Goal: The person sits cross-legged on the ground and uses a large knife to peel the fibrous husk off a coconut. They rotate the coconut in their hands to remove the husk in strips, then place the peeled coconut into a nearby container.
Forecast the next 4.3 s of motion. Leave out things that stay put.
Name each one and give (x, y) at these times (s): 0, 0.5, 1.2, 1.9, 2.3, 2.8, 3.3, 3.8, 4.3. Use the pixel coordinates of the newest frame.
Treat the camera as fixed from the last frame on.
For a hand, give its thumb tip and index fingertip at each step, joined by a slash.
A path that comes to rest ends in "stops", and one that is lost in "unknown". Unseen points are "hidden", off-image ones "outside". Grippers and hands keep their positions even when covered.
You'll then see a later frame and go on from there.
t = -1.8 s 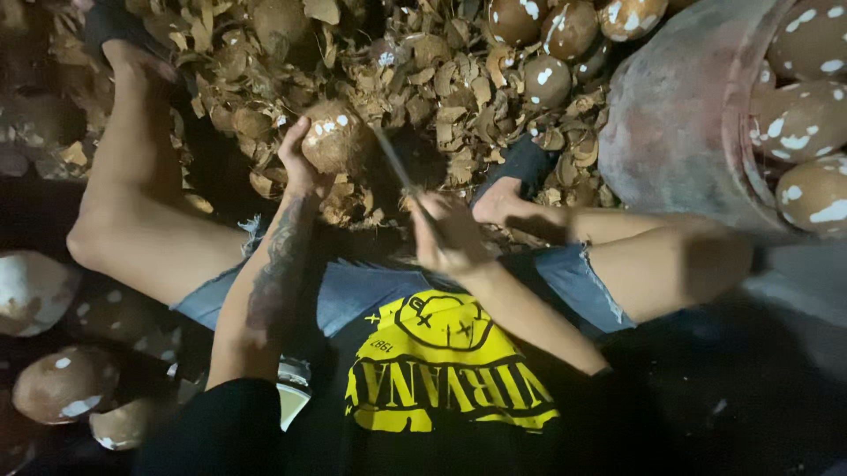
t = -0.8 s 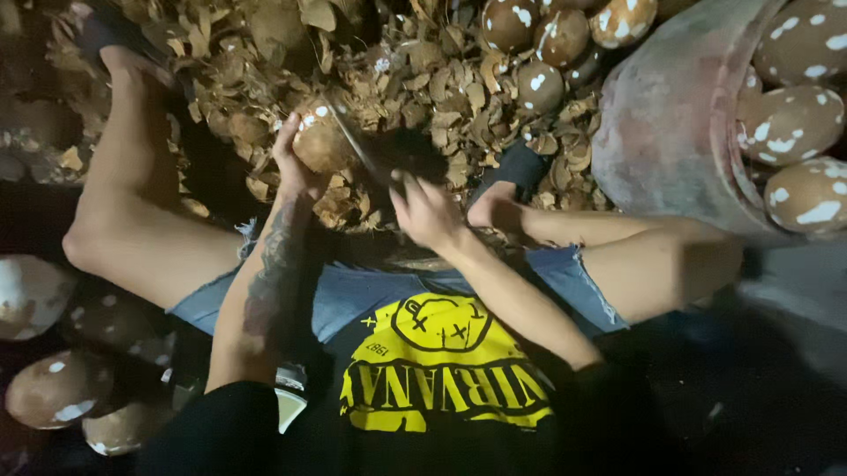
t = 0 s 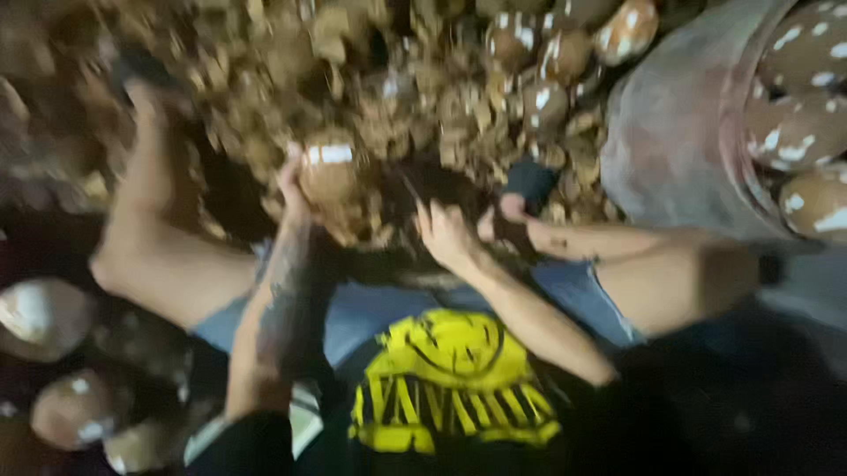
large curved knife: (417, 198) (422, 217) (409, 196) (427, 200) (390, 211) (390, 210) (412, 178) (411, 178) (420, 185)
left hand: (303, 155)/(330, 140) (306, 149)/(339, 147) (305, 147)/(335, 142) (298, 144)/(326, 136) (307, 149)/(332, 143) (294, 145)/(326, 132) (301, 136)/(336, 128) (304, 142)/(341, 138) (275, 163)/(321, 129)
right hand: (418, 225)/(425, 234) (419, 223)/(428, 232) (419, 224)/(431, 236) (431, 224)/(441, 239) (407, 230)/(409, 229) (403, 240)/(414, 270) (420, 230)/(427, 216) (425, 219)/(429, 227) (426, 217)/(434, 226)

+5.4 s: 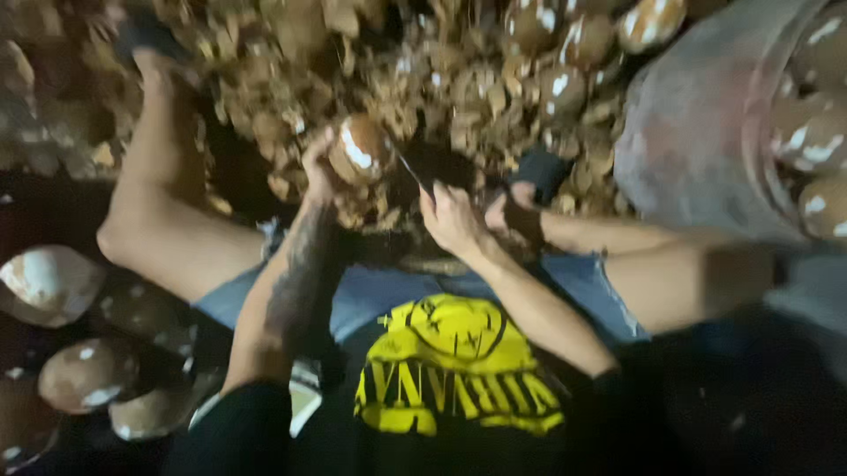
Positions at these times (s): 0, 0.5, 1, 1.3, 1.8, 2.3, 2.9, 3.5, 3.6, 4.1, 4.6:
brown coconut with white patches: (360, 149) (351, 149) (353, 150) (348, 161) (356, 155) (348, 153) (347, 156) (349, 162) (352, 162) (352, 163) (349, 172)
large curved knife: (416, 178) (410, 210) (409, 183) (446, 195) (415, 183) (446, 200) (410, 206) (399, 208) (407, 190) (396, 219) (408, 227)
left hand: (336, 143)/(363, 136) (319, 132)/(351, 126) (323, 133)/(357, 129) (311, 128)/(337, 121) (331, 133)/(360, 133) (325, 139)/(348, 128) (323, 130)/(346, 129) (330, 135)/(353, 134) (332, 138)/(351, 138) (331, 140)/(357, 142) (329, 144)/(355, 148)
right hand: (425, 203)/(431, 215) (415, 218)/(417, 217) (419, 227)/(417, 233) (442, 203)/(447, 214) (414, 202)/(425, 203) (435, 224)/(430, 227) (417, 228)/(415, 221) (417, 238)/(415, 216) (416, 220)/(419, 212) (415, 213)/(421, 211) (433, 243)/(435, 246)

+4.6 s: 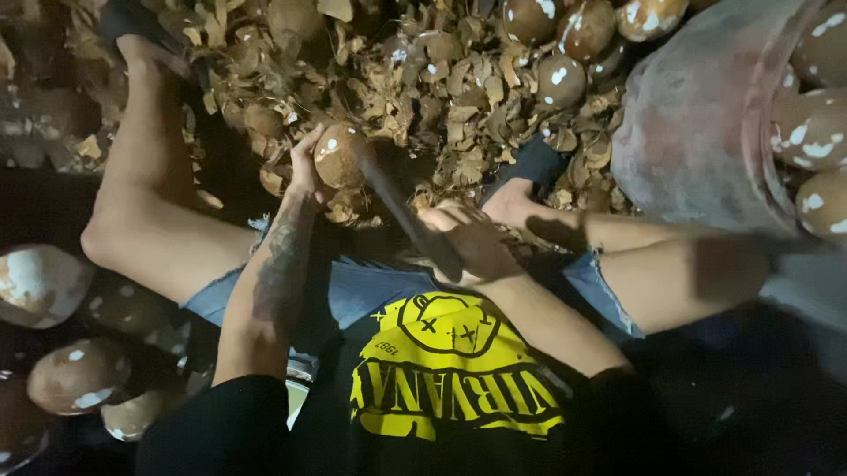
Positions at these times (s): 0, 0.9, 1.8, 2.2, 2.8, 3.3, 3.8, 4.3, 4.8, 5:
brown coconut with white patches: (343, 156) (343, 144) (336, 127) (351, 153) (351, 142) (339, 134) (345, 145) (350, 149) (344, 136) (347, 143)
large curved knife: (404, 214) (405, 179) (408, 156) (413, 178) (413, 164) (404, 206) (421, 165) (428, 170) (418, 165) (443, 186)
left hand: (322, 126)/(349, 131) (328, 115)/(344, 119) (311, 116)/(334, 115) (326, 118)/(339, 116) (319, 118)/(345, 112) (312, 109)/(347, 112) (315, 111)/(345, 117) (324, 116)/(349, 117) (328, 126)/(338, 126) (323, 122)/(343, 123)
right hand: (429, 231)/(431, 234) (420, 206)/(427, 207) (413, 195)/(420, 205) (414, 192)/(424, 208) (413, 196)/(416, 212) (409, 229)/(404, 231) (420, 210)/(423, 209) (429, 196)/(426, 197) (422, 196)/(432, 219) (426, 218)/(412, 230)

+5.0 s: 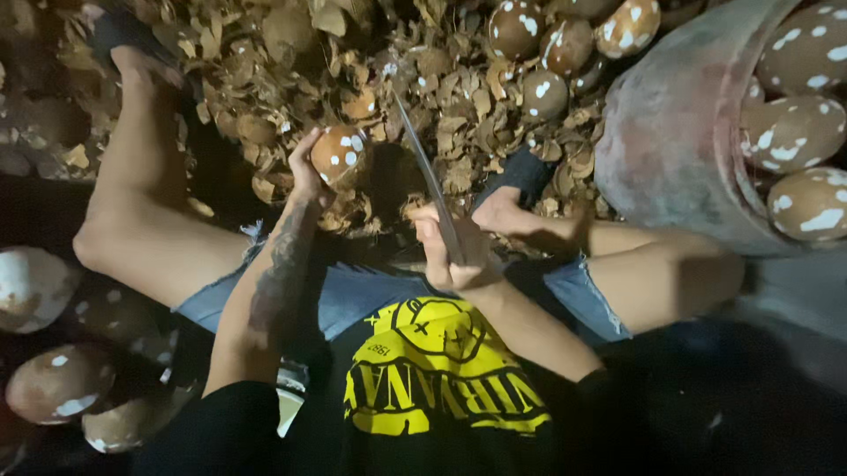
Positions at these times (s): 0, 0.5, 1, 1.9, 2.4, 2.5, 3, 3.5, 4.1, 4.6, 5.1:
brown coconut with white patches: (341, 156) (335, 161) (335, 165) (341, 158) (338, 161) (337, 152) (341, 171) (336, 149) (326, 156) (330, 158) (319, 150)
large curved knife: (435, 193) (437, 170) (423, 183) (448, 204) (422, 176) (456, 192) (420, 184) (398, 194) (458, 206) (391, 196) (482, 205)
left hand: (319, 136)/(338, 137) (316, 140)/(334, 141) (310, 136)/(330, 129) (314, 128)/(343, 123) (313, 136)/(340, 130) (311, 134)/(336, 128) (315, 132)/(340, 139) (310, 128)/(337, 134) (302, 127)/(328, 130) (305, 129)/(327, 128) (297, 132)/(323, 133)
right hand: (420, 223)/(406, 236) (430, 212)/(415, 218) (420, 208)/(416, 217) (400, 218)/(393, 225) (425, 215)/(407, 215) (436, 236)/(414, 231) (423, 210)/(412, 218) (411, 221)/(418, 227) (425, 235)/(409, 222) (407, 221)/(409, 213) (433, 238)/(417, 223)

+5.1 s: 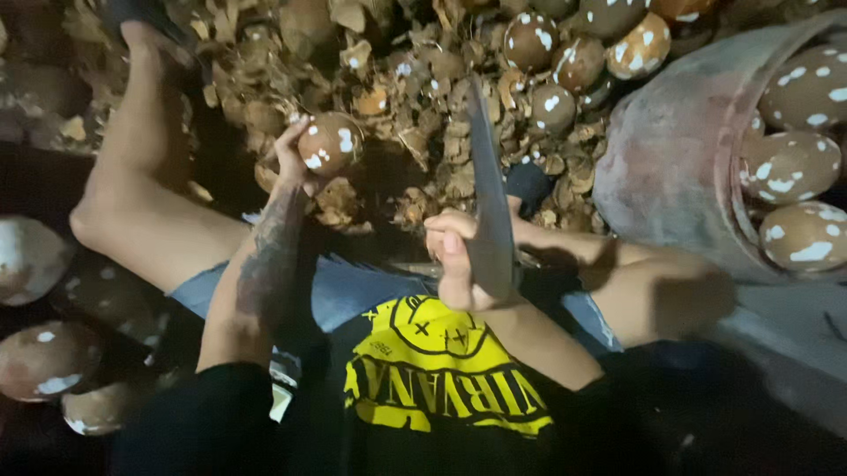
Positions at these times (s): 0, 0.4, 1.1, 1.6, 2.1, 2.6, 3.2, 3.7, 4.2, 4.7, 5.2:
brown coconut with white patches: (330, 144) (341, 144) (333, 128) (345, 137) (350, 143) (341, 136) (344, 163) (345, 151) (342, 151) (337, 134) (336, 139)
large curved knife: (491, 212) (401, 190) (426, 198) (398, 182) (409, 183) (431, 170) (420, 197) (420, 199) (401, 196) (459, 168) (406, 187)
left hand: (310, 124)/(335, 128) (320, 123)/(337, 121) (309, 124)/(332, 99) (326, 123)/(344, 122) (333, 126)/(352, 122) (307, 126)/(326, 112) (321, 145)/(363, 126) (324, 125)/(344, 122) (329, 123)/(347, 123) (303, 125)/(336, 109) (323, 110)/(348, 115)
right hand: (440, 241)/(426, 225) (411, 221)/(413, 218) (427, 242)/(410, 242) (415, 212)/(414, 216) (412, 211)/(415, 215) (404, 196)/(395, 204) (416, 218)/(412, 231) (413, 218)/(417, 227) (403, 226)/(407, 220) (428, 209)/(414, 213) (415, 225)/(423, 214)

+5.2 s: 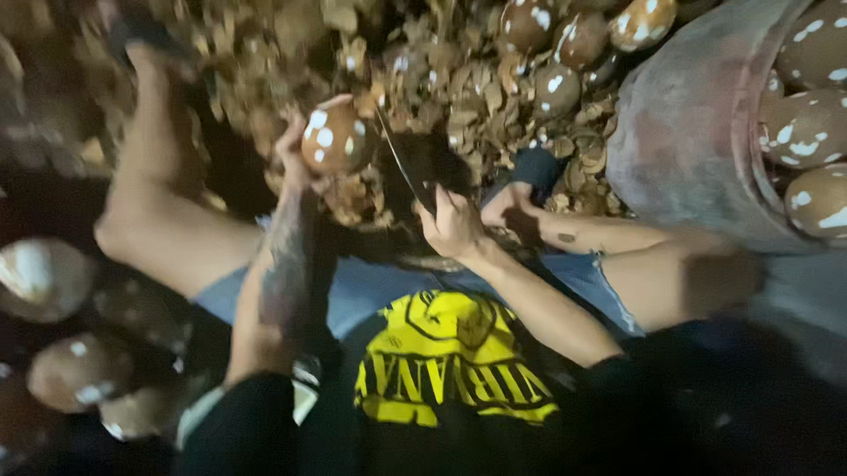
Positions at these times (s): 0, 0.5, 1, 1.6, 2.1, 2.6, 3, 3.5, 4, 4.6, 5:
brown coconut with white patches: (336, 138) (342, 130) (349, 136) (346, 150) (344, 147) (347, 154) (326, 151) (328, 152) (334, 154) (333, 156) (330, 146)
large curved knife: (410, 181) (402, 182) (387, 189) (380, 196) (382, 186) (383, 191) (417, 178) (403, 171) (426, 183) (412, 177) (395, 162)
left hand: (321, 109)/(347, 112) (315, 114)/(339, 118) (324, 107)/(347, 116) (324, 116)/(351, 125) (322, 117)/(353, 119) (320, 124)/(353, 132) (297, 122)/(326, 122) (297, 126)/(340, 122) (288, 128)/(331, 120) (302, 140)/(333, 139) (305, 122)/(338, 127)
right hand: (421, 218)/(429, 207) (413, 214)/(412, 194) (399, 219)/(402, 204) (402, 224)/(400, 208) (399, 227)/(397, 212) (410, 234)/(411, 209) (427, 213)/(419, 216) (420, 216)/(422, 208) (436, 200)/(437, 205) (423, 201)/(423, 204) (401, 210)/(403, 204)

